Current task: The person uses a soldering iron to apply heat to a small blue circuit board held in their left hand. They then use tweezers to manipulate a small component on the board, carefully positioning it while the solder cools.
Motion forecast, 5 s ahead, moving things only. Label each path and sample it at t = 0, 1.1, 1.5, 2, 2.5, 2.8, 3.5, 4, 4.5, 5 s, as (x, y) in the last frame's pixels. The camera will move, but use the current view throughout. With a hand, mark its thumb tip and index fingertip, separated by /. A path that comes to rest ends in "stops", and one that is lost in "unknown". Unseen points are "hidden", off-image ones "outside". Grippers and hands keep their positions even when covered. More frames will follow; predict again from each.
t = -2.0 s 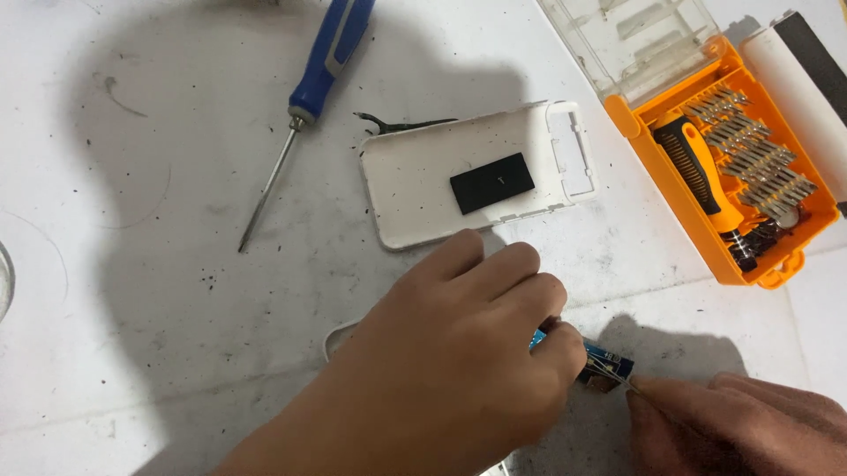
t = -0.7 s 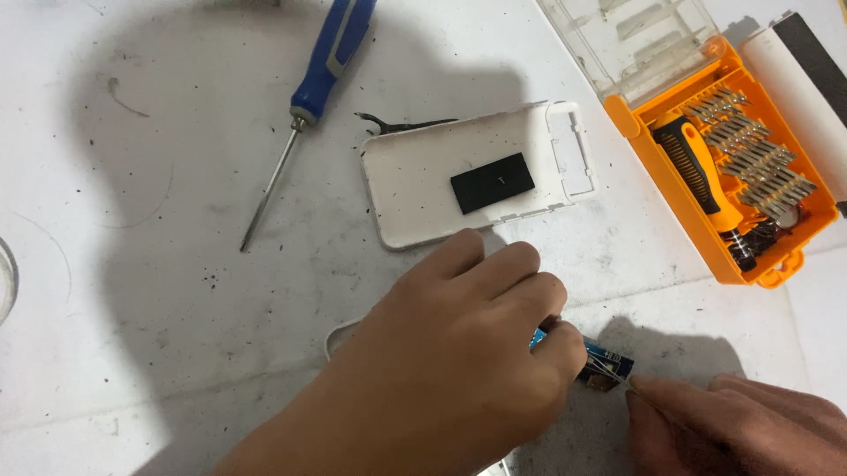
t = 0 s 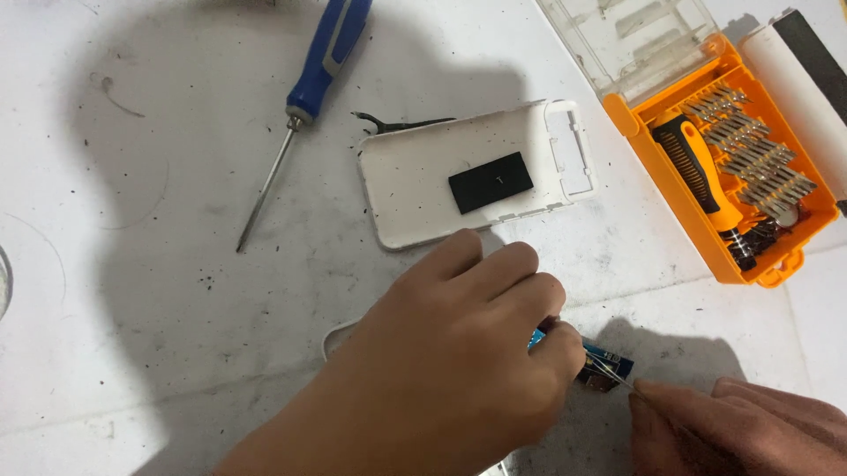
metal tweezers: (626, 385) (627, 384) (624, 383) (623, 382) (623, 382) (624, 385) (662, 355) (662, 360) (664, 368) (657, 393)
left hand: (520, 310)/(512, 373) (519, 312)/(512, 373) (512, 314)/(511, 374) (510, 314)/(511, 374) (524, 312)/(512, 372) (520, 315)/(512, 373) (520, 328)/(510, 377) (528, 344)/(513, 375) (534, 351)/(515, 376) (537, 354)/(533, 357)
right hand: (637, 380)/(637, 387) (635, 384)/(638, 379) (638, 386)/(634, 385) (637, 381)/(632, 380) (646, 381)/(633, 381) (641, 382)/(633, 377) (648, 361)/(658, 345) (646, 359)/(650, 352) (652, 358)/(664, 361) (652, 387)/(670, 403)

